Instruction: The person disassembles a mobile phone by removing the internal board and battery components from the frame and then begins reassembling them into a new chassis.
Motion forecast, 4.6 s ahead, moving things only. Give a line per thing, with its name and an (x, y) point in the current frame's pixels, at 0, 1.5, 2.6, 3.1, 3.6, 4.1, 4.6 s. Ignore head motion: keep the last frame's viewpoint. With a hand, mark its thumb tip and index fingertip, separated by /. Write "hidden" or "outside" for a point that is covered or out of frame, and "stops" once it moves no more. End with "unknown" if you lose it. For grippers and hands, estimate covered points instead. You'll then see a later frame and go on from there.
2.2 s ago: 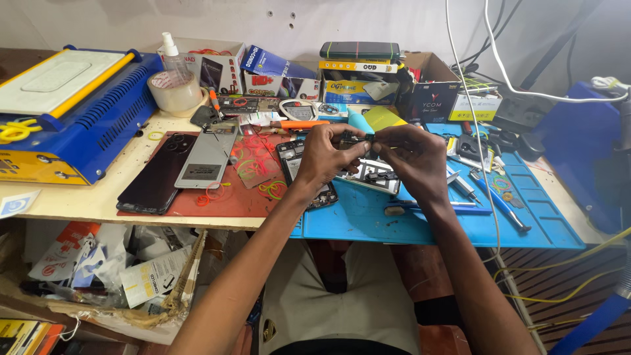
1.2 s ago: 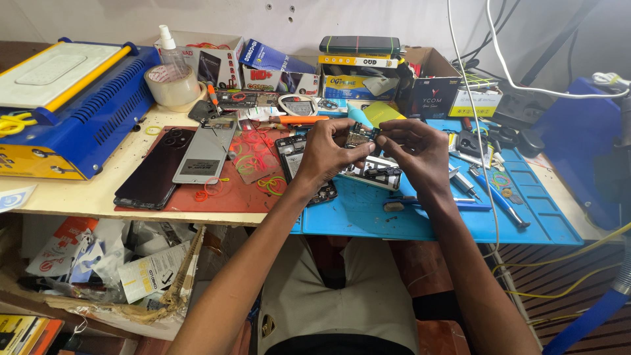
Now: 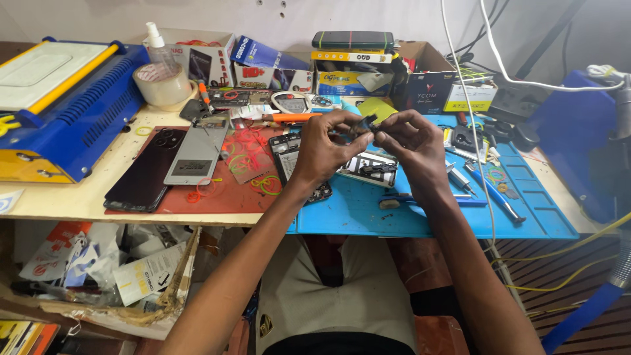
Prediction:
phone circuit board: (361, 127) (372, 126) (347, 123) (346, 120) (349, 122) (350, 116) (352, 129)
left hand: (370, 138)/(364, 124) (364, 136)/(369, 122) (349, 125)/(347, 113) (343, 120)/(343, 104) (348, 124)/(351, 112) (355, 114)/(347, 104) (363, 124)/(361, 109)
right hand: (378, 137)/(384, 125) (376, 141)/(381, 130) (365, 159)/(361, 146) (368, 161)/(361, 153) (366, 153)/(362, 143) (380, 130)/(382, 123) (383, 132)/(378, 122)

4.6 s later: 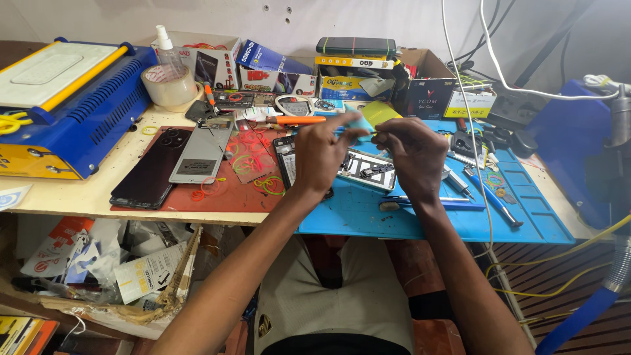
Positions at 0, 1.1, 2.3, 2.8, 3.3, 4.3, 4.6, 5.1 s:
phone circuit board: (353, 131) (358, 132) (354, 149) (356, 151) (356, 155) (351, 146) (338, 132) (342, 141)
left hand: (364, 126)/(362, 113) (349, 144)/(354, 124) (356, 132)/(363, 130) (365, 145)/(369, 138) (362, 140)/(370, 137) (351, 129)/(356, 128) (331, 120)/(335, 109) (336, 122)/(340, 120)
right hand: (383, 135)/(378, 125) (375, 138)/(376, 131) (373, 139)/(375, 130) (371, 138)/(373, 132) (374, 141)/(373, 133) (375, 137)/(372, 119) (376, 151)/(364, 141) (365, 157)/(358, 146)

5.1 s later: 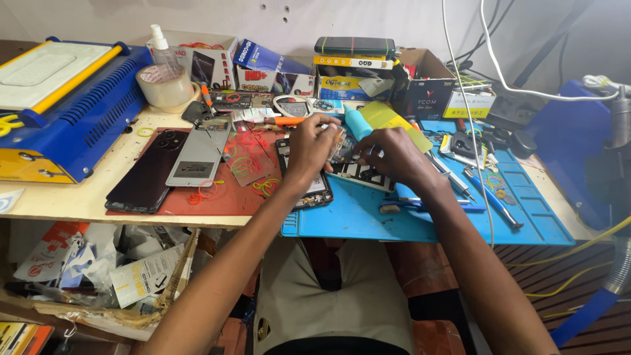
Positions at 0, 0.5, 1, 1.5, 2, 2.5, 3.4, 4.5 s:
phone circuit board: (340, 144) (334, 141) (332, 143) (330, 147) (317, 140) (320, 133) (330, 137) (353, 138)
black plastic board cover: hidden hidden (341, 154) (341, 154) (337, 158) (356, 141) (369, 145) (374, 167)
left hand: (334, 125)/(338, 122) (331, 130)/(338, 116) (334, 131)/(337, 125) (330, 133)/(333, 127) (313, 126)/(317, 120) (321, 120)/(323, 111) (324, 122)/(330, 108) (342, 134)/(346, 120)
right hand: (363, 160)/(356, 149) (370, 153)/(366, 146) (373, 157)/(364, 147) (369, 171)/(361, 160) (345, 167)/(339, 141) (370, 134)/(365, 130) (381, 135)/(378, 129) (376, 124)/(367, 126)

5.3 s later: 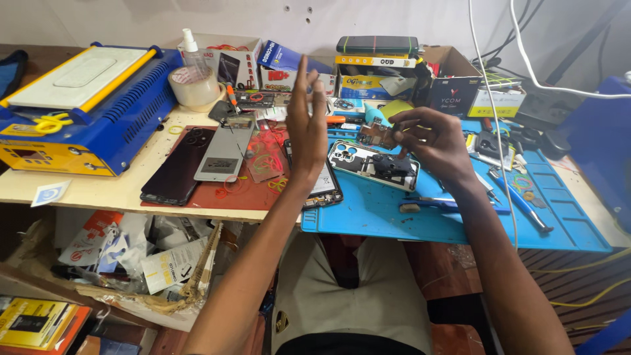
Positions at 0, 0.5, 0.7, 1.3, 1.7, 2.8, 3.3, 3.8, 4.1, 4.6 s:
phone circuit board: (378, 136) (379, 136) (380, 137) (386, 137) (399, 121) (388, 150) (386, 127) stops
black phone frame with battery: (314, 175) (314, 175) (315, 173) (322, 161) (346, 131) (362, 164) (351, 151) (334, 164) (333, 170) (333, 175)
left hand: (319, 82)/(302, 54) (328, 137)/(295, 137) (338, 159)/(291, 146) (347, 152)/(312, 108) (356, 110)/(350, 105) (385, 150)/(390, 134) (364, 123)/(357, 116) (347, 125)/(341, 118) (349, 143)/(334, 125) (366, 115)/(368, 132)
right hand: (396, 138)/(394, 121) (395, 135)/(394, 121) (394, 136)/(392, 122) (400, 130)/(396, 121) (417, 118)/(415, 105) (400, 142)/(394, 124) (403, 132)/(403, 114) (405, 130)/(406, 114) (403, 131)/(403, 115) (408, 124)/(405, 118)

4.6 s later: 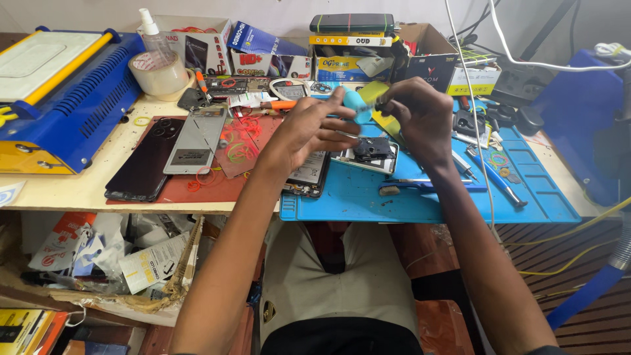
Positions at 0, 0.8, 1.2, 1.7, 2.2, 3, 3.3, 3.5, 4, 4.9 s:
phone circuit board: (364, 108) (361, 114) (360, 113) (359, 117) (354, 112) (349, 118) (359, 127) (355, 127) (355, 121) (360, 117)
left hand: (343, 96)/(346, 115) (349, 113)/(353, 106) (348, 115)/(352, 104) (351, 124)/(359, 105) (352, 119)/(351, 89) (347, 116)/(350, 94) (352, 123)/(365, 105) (352, 125)/(368, 111) (340, 99)/(350, 111) (345, 105)/(360, 109)
right hand: (387, 104)/(384, 98) (377, 111)/(383, 101) (383, 105)/(382, 94) (378, 117)/(378, 106) (380, 109)/(376, 99) (370, 120)/(366, 105) (372, 124)/(365, 107) (369, 124)/(367, 115) (370, 115)/(371, 108) (381, 109)/(378, 104)

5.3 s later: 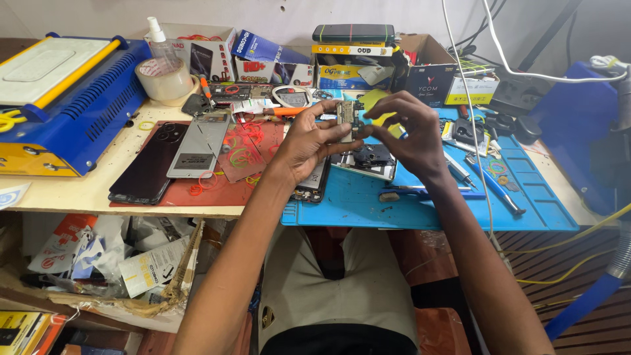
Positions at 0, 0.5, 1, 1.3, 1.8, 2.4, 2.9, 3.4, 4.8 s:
left hand: (348, 125)/(345, 103) (352, 126)/(346, 111) (353, 128)/(347, 113) (354, 130)/(348, 116) (350, 122)/(342, 105) (352, 137)/(352, 106) (345, 110)/(341, 127) (340, 106)/(349, 117) (348, 121)/(334, 83)
right hand: (367, 129)/(368, 116) (362, 134)/(362, 124) (364, 132)/(361, 124) (364, 136)/(365, 128) (362, 134)/(358, 122) (377, 115)/(380, 108) (376, 116)/(375, 104) (377, 116)/(376, 110) (375, 123)/(371, 114)

